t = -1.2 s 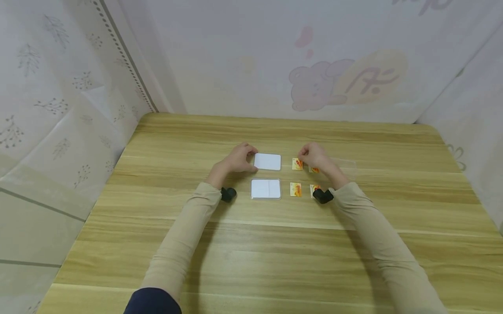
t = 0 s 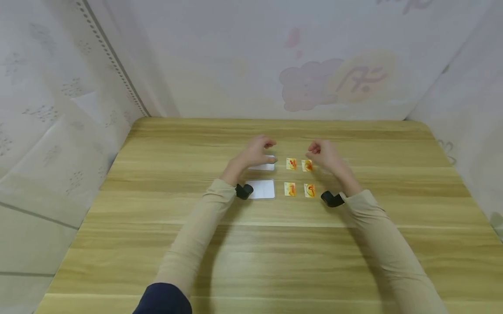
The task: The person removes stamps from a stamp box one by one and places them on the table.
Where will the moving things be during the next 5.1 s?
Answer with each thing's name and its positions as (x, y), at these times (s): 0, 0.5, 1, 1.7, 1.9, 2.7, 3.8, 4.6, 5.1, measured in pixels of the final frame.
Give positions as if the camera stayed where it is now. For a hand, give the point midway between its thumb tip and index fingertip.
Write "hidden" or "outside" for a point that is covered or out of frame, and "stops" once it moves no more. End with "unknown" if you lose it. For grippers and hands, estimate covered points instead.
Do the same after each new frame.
clear plastic box lid: (337, 164) (337, 164) (337, 164) (336, 167) (336, 167) (334, 164) (316, 159) (296, 158) (285, 156)
left hand: (270, 153) (289, 154) (311, 158) (321, 162) (321, 162) (320, 160) (302, 154) (284, 154) (274, 154)
right hand: (304, 153) (317, 156) (330, 159) (339, 166) (340, 166) (339, 165) (320, 159) (302, 158) (292, 157)

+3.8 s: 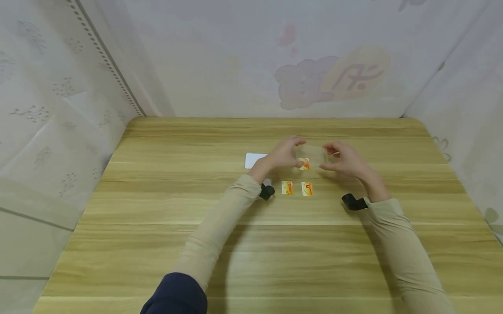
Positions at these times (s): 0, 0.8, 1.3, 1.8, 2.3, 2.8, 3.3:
clear plastic box lid: (313, 157) (293, 156) (283, 155) (273, 156) (263, 157) (258, 160) (258, 160)
left hand: (299, 152) (281, 152) (271, 152) (261, 153) (252, 154) (245, 158) (244, 159)
right hand: (317, 157) (299, 157) (289, 156) (279, 156) (269, 157) (262, 161) (260, 162)

